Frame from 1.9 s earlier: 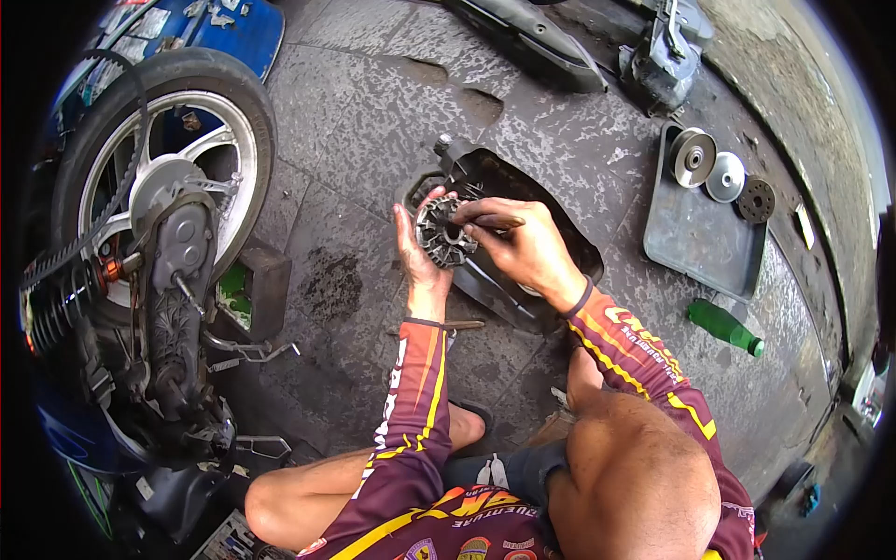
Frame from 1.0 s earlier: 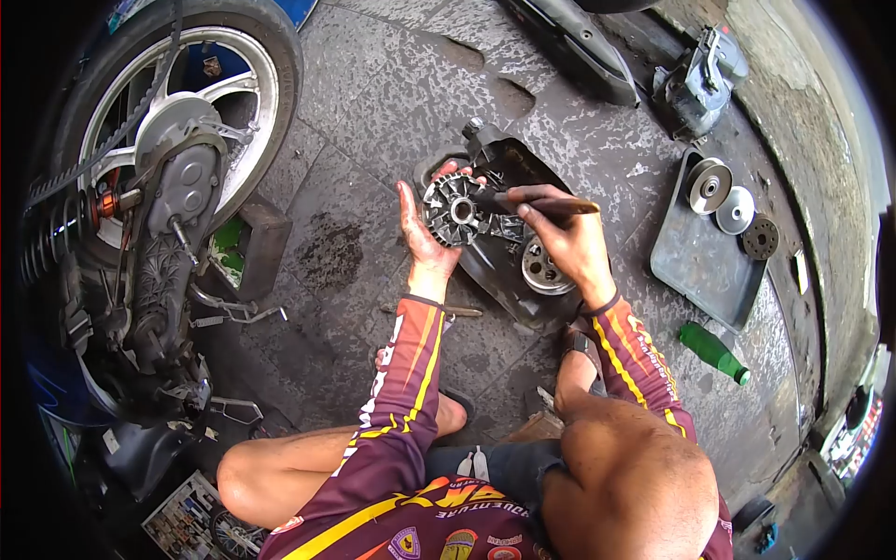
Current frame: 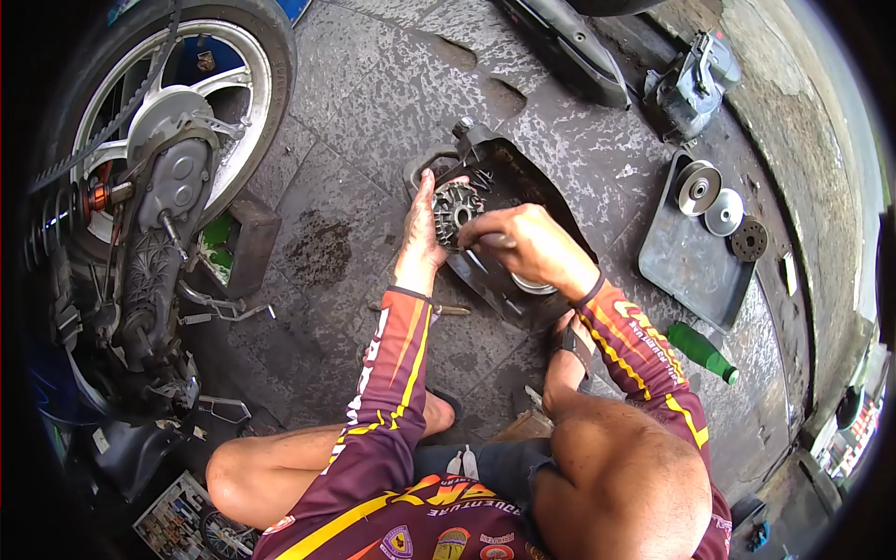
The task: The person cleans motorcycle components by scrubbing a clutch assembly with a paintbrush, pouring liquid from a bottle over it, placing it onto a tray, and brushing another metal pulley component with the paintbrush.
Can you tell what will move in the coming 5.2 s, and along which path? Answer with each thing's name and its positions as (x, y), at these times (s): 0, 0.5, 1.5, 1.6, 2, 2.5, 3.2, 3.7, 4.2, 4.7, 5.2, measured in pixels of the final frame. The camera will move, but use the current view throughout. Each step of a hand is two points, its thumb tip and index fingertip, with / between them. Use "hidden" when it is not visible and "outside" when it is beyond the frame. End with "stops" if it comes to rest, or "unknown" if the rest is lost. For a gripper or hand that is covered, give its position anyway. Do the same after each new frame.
finned metal variator pulley: (458, 214) (457, 212) (443, 204) (440, 202) (442, 203) (438, 201) (443, 204) (450, 207) stops
wooden-handled paintbrush: (486, 239) (482, 245) (485, 228) (491, 222) (491, 218) (507, 216) (534, 187) (534, 189) (490, 216) (503, 201) (501, 217)
left hand: (423, 169)/(466, 178) (418, 166)/(466, 169) (401, 186)/(434, 163) (398, 186)/(428, 161) (410, 188)/(430, 164) (383, 188)/(422, 162) (395, 183)/(427, 161) (398, 187)/(436, 166) (388, 190)/(444, 168) stops
right hand: (485, 246)/(470, 236) (480, 257)/(466, 248) (476, 240)/(469, 227) (478, 237)/(474, 223) (476, 233)/(469, 224) (487, 228)/(482, 218) (517, 192)/(514, 179) (514, 191)/(508, 192) (470, 232)/(470, 227) (478, 219)/(475, 209) (477, 234)/(470, 224)

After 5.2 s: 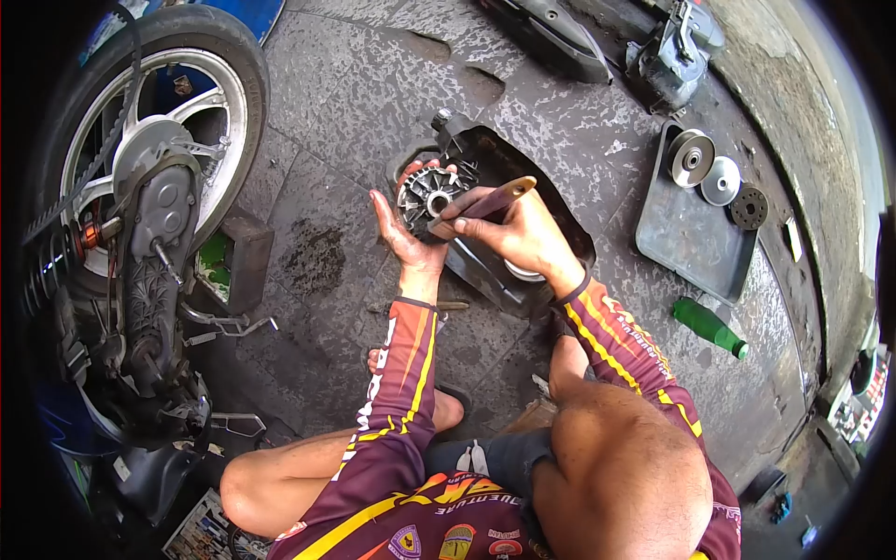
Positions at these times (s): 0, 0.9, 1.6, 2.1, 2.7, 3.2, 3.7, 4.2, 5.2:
wooden-handled paintbrush: (483, 207) (467, 220) (484, 193) (485, 175) (478, 177) (510, 157) (481, 183) (478, 197) (505, 179)
left hand: (365, 193)/(417, 162) (381, 187)/(439, 173) (373, 183)/(435, 166) (373, 187)/(435, 166) (383, 188)/(442, 172) (373, 192)/(431, 170) (375, 189)/(437, 170) (369, 192)/(433, 169) (376, 175)/(431, 160)
right hand: (460, 228)/(452, 218) (458, 233)/(444, 217) (471, 206)/(466, 193) (467, 191)/(459, 175) (463, 201)/(460, 188) (493, 173)/(492, 162) (459, 200)/(457, 189) (460, 219)/(457, 207) (480, 189)/(476, 183)

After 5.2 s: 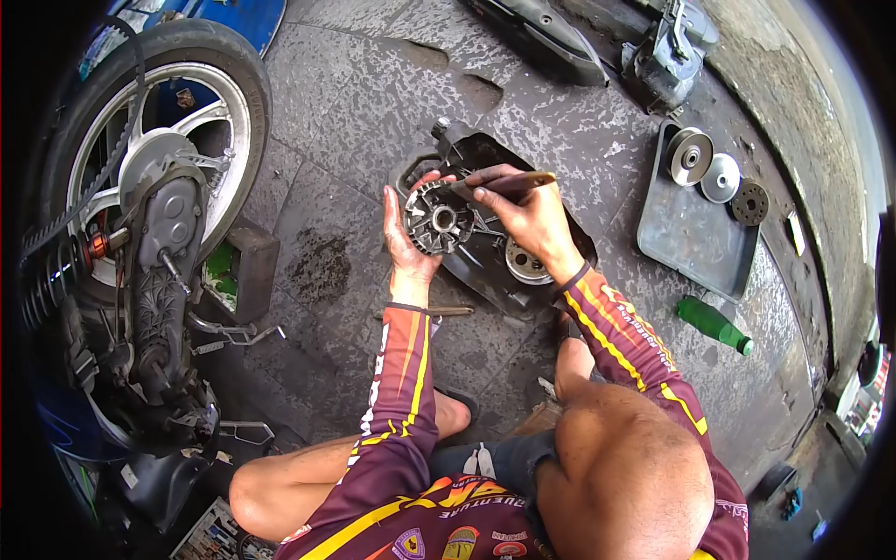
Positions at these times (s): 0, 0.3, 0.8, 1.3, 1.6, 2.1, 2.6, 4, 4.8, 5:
finned metal variator pulley: (438, 218) (446, 220) (445, 222) (430, 213) (438, 217) (437, 215) (432, 217) (442, 221) (426, 218) (420, 213)
wooden-handled paintbrush: (504, 185) (488, 181) (488, 192) (505, 177) (481, 188) (502, 174) (505, 181) (512, 173) (519, 165) (500, 179)
left hand: (378, 184)/(431, 167) (390, 189)/(439, 174) (405, 186)/(447, 185) (388, 193)/(423, 170) (410, 194)/(431, 173) (427, 203)/(432, 175) (392, 201)/(417, 174) (413, 208)/(430, 178) (387, 209)/(403, 179) (375, 203)/(395, 174)
right hand: (480, 195)/(475, 189) (471, 200)/(466, 185) (477, 200)/(470, 185) (486, 188)/(485, 190) (469, 203)/(469, 196) (492, 188)/(492, 180) (487, 194)/(484, 185) (496, 178)/(495, 170) (505, 173)/(504, 163) (498, 194)/(496, 183)

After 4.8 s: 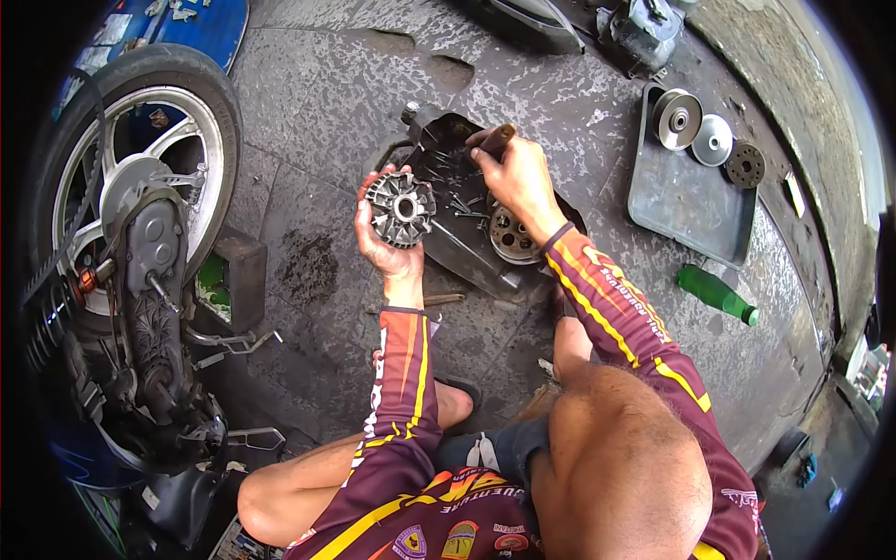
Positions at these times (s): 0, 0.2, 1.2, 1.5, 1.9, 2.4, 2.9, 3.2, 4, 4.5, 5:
finned metal variator pulley: (400, 209) (394, 204) (415, 212) (415, 212) (412, 213) (401, 199) (409, 204) (408, 202) (403, 201) (424, 204) (417, 204)
wooden-handled paintbrush: (493, 143) (475, 159) (436, 243) (428, 241) (431, 229) (487, 169) (452, 202) (480, 163) (480, 185) (466, 178) (483, 158)
left hand: (359, 204)/(373, 171) (346, 199)/(365, 167) (372, 172)/(430, 169) (374, 172)/(429, 174) (371, 171)/(427, 173) (358, 187)/(400, 161) (368, 177)/(417, 162) (366, 181)/(413, 168) (359, 183)/(408, 169) (383, 177)/(420, 156) (381, 185)/(415, 160)
right hand: (479, 152)/(477, 142) (475, 175)/(472, 164) (440, 253)/(421, 244) (441, 244)/(424, 236) (433, 243)/(417, 231) (474, 181)/(462, 171) (447, 221)/(433, 206) (467, 175)/(460, 165) (475, 195)/(463, 190) (449, 192)/(440, 182) (461, 166)/(453, 166)

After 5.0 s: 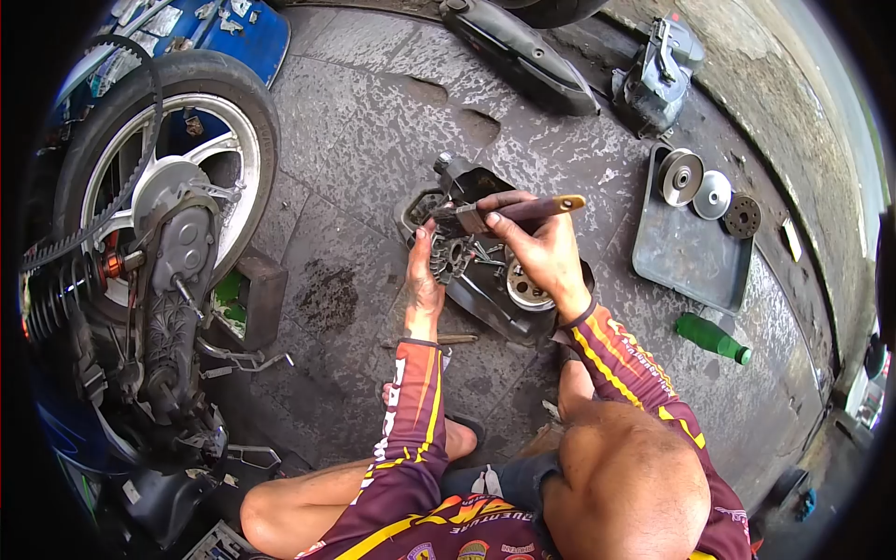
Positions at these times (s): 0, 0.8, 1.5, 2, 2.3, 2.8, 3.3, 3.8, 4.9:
finned metal variator pulley: (447, 248) (441, 254) (444, 250) (443, 250) (435, 249) (436, 259) (360, 284) (357, 317) (364, 305)
wooden-handled paintbrush: (514, 213) (506, 219) (491, 236) (498, 219) (496, 226) (490, 219) (459, 179) (435, 202) (450, 200)
left hand: (417, 227)/(446, 208) (396, 237)/(449, 207) (405, 230)/(438, 209) (415, 229)/(426, 204) (390, 237)/(423, 203) (407, 241)/(443, 213) (338, 280)/(355, 263) (328, 336)/(335, 314) (364, 319)/(355, 295)
right hand: (495, 218)/(487, 218) (488, 230)/(480, 226) (477, 250)/(476, 247) (479, 237)/(474, 229) (497, 229)/(493, 219) (481, 235)/(467, 225) (450, 201)/(443, 189) (418, 229)/(414, 215) (445, 212)/(445, 203)

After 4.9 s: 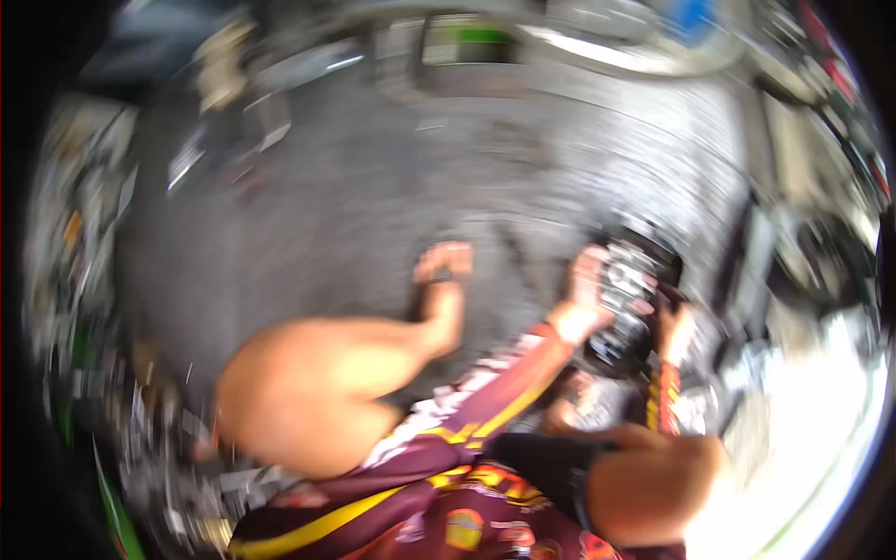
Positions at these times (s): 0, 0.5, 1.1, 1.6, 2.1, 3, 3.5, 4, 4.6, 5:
finned metal variator pulley: (619, 284) (633, 346) (636, 339) (644, 346) (638, 343) (643, 345) (641, 345) (642, 344) (648, 334) (648, 342)
wooden-handled paintbrush: (669, 298) (707, 369) (714, 362) (711, 358) (713, 355) (707, 361) (702, 359) (711, 364) (710, 374) (712, 383)
left hand: (615, 296)/(612, 261) (634, 318)/(657, 316) (635, 310)/(654, 309) (654, 329)/(665, 321) (655, 308)/(663, 330) (652, 313)/(662, 324) (651, 306)/(663, 325) (649, 301)/(663, 318) (644, 304)/(663, 296) (649, 309)/(669, 307)
right hand: (660, 296)/(663, 292) (699, 360)/(700, 351) (706, 353)/(703, 344) (703, 350)/(700, 343) (704, 351)/(701, 343) (698, 358)/(699, 348) (693, 361)/(695, 349) (701, 360)/(704, 349) (704, 369)/(703, 359) (704, 383)/(704, 373)

